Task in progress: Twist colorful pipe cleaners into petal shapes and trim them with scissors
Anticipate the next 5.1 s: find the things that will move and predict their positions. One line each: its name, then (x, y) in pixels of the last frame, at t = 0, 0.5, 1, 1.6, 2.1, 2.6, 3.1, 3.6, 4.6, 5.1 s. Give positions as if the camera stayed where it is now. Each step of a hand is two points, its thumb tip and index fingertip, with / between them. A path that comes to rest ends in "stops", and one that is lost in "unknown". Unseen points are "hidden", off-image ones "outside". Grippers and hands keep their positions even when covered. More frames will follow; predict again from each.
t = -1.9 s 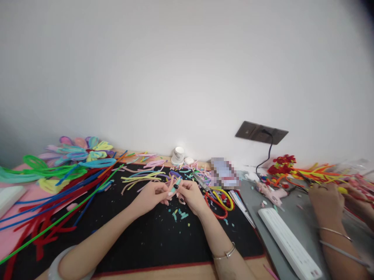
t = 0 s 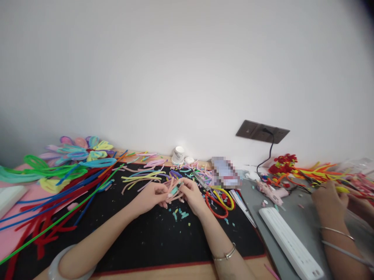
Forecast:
pink and green pipe cleaner petal: (174, 191) (172, 184) (173, 185) (173, 189) (172, 198) (172, 195) (170, 185) (172, 186) (170, 195) (170, 193)
left hand: (173, 195)/(169, 201) (172, 189)/(168, 194) (172, 191)/(170, 195) (173, 194)/(169, 199) (172, 203)/(167, 210) (172, 199)/(168, 206) (170, 189)/(173, 181) (169, 183)/(170, 182) (173, 195)/(171, 202) (173, 194)/(168, 204)
right hand: (177, 186)/(176, 186) (176, 187)/(177, 187) (178, 185)/(178, 186) (176, 188)/(176, 189) (173, 192)/(173, 194) (176, 188)/(178, 190) (179, 184)/(180, 185) (177, 183)/(178, 185) (174, 189)/(174, 190) (175, 185)/(175, 185)

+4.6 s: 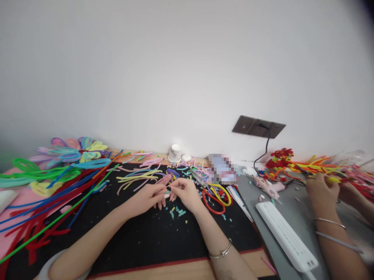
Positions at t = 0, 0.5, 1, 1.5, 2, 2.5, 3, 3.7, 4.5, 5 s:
pink and green pipe cleaner petal: (165, 194) (165, 192) (164, 195) (165, 191) (165, 194) (167, 188) (167, 190) (169, 188) stops
right hand: (169, 187)/(169, 189) (171, 183)/(171, 184) (168, 188)/(174, 199) (170, 188)/(170, 200) (171, 186)/(170, 199) (170, 187)/(175, 197) (171, 188)/(176, 196) (172, 192)/(178, 195) (173, 187)/(174, 196) (174, 190)/(177, 193)

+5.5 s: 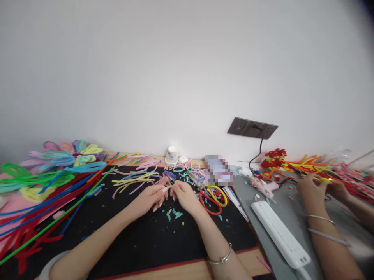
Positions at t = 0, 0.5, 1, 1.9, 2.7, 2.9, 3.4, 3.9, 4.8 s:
pink and green pipe cleaner petal: (165, 191) (165, 189) (167, 187) (183, 186) (187, 190) (187, 190) (182, 188) (177, 188) (169, 185)
red and yellow scissors: (207, 195) (207, 194) (216, 194) (206, 207) (204, 209) (204, 209) (210, 200) stops
left hand: (169, 188)/(166, 199) (167, 186)/(171, 189) (171, 185)/(171, 192) (185, 181)/(186, 188) (190, 186)/(188, 195) (190, 185)/(189, 194) (185, 189)/(188, 184) (176, 185)/(178, 191) (169, 182)/(168, 188)
right hand: (175, 184)/(174, 195) (218, 203)/(214, 194) (210, 192)/(216, 197) (201, 210)/(205, 215) (200, 208)/(207, 220) (198, 209)/(207, 221) (212, 196)/(215, 194) (188, 187)/(189, 197) (177, 185)/(175, 192)

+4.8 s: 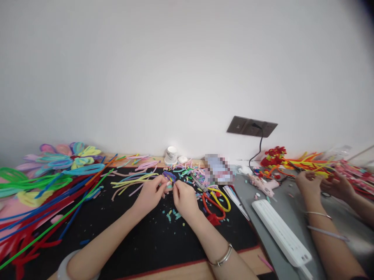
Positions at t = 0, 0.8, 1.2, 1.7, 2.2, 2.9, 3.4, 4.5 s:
pink and green pipe cleaner petal: (168, 186) (170, 185) (169, 185) (168, 184) (173, 177) stops
yellow and pink pipe cleaner pair: hidden hidden hidden hidden hidden (141, 177) (137, 167) (164, 200)
left hand: (168, 183)/(167, 188) (170, 183)/(169, 190) (171, 184)/(165, 198) (166, 181)/(161, 195) (157, 183)/(154, 184) (138, 181)/(137, 182) (134, 172)/(137, 169) (172, 199)/(167, 207)
right hand: (176, 186)/(175, 193) (177, 186)/(176, 195) (175, 187)/(175, 196) (176, 186)/(177, 194) (183, 179)/(179, 185) (183, 179)/(179, 186) (183, 180)/(180, 187) (175, 185)/(179, 188)

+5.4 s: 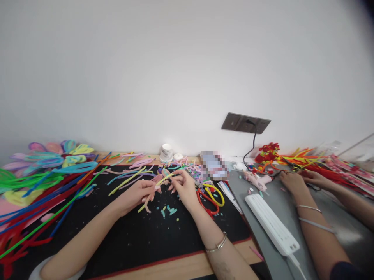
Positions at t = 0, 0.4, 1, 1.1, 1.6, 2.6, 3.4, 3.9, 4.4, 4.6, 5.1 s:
yellow and pink pipe cleaner pair: (157, 187) (154, 187) (154, 188) (154, 188) (154, 192) (152, 188) (151, 179) (153, 181) (156, 181) (156, 182) (156, 185)
left hand: (160, 187)/(160, 194) (159, 184)/(160, 191) (159, 185)/(160, 191) (159, 185)/(160, 191) (161, 189)/(161, 195) (154, 189)/(155, 194) (157, 180)/(156, 185) (159, 180)/(156, 180) (155, 181)/(154, 184) (154, 182)/(155, 184) (157, 185)/(158, 185)
right hand: (172, 179)/(174, 175) (173, 179)/(173, 179) (174, 178)/(172, 180) (175, 178)/(172, 181) (174, 179)/(175, 185) (174, 177)/(176, 183) (173, 176)/(171, 185) (166, 189)/(168, 197) (170, 184)/(173, 189) (169, 186)/(172, 191) (173, 182)/(176, 186)

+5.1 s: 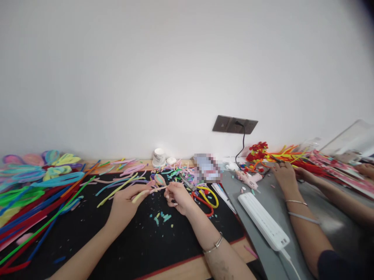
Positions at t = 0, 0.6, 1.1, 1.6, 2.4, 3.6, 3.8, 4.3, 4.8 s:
red and yellow scissors: (199, 198) (199, 198) (199, 198) (199, 198) (198, 198) (180, 198) stops
yellow and pink pipe cleaner pair: (148, 191) (142, 183) (145, 186) (154, 193) (144, 187) (148, 187) stops
left hand: (149, 191)/(151, 191) (145, 182)/(145, 181) (148, 184)/(147, 183) (159, 193)/(161, 188) (150, 183)/(149, 184) (156, 182)/(156, 184) (156, 182)/(156, 184) (158, 184)/(158, 185) (158, 184)/(157, 186)
right hand: (166, 187)/(169, 191) (169, 179)/(170, 186) (166, 181)/(170, 190) (164, 186)/(166, 194) (207, 203)/(204, 196) (177, 204)/(185, 204) (177, 205)/(185, 205) (178, 204)/(183, 206) (177, 203)/(181, 207)

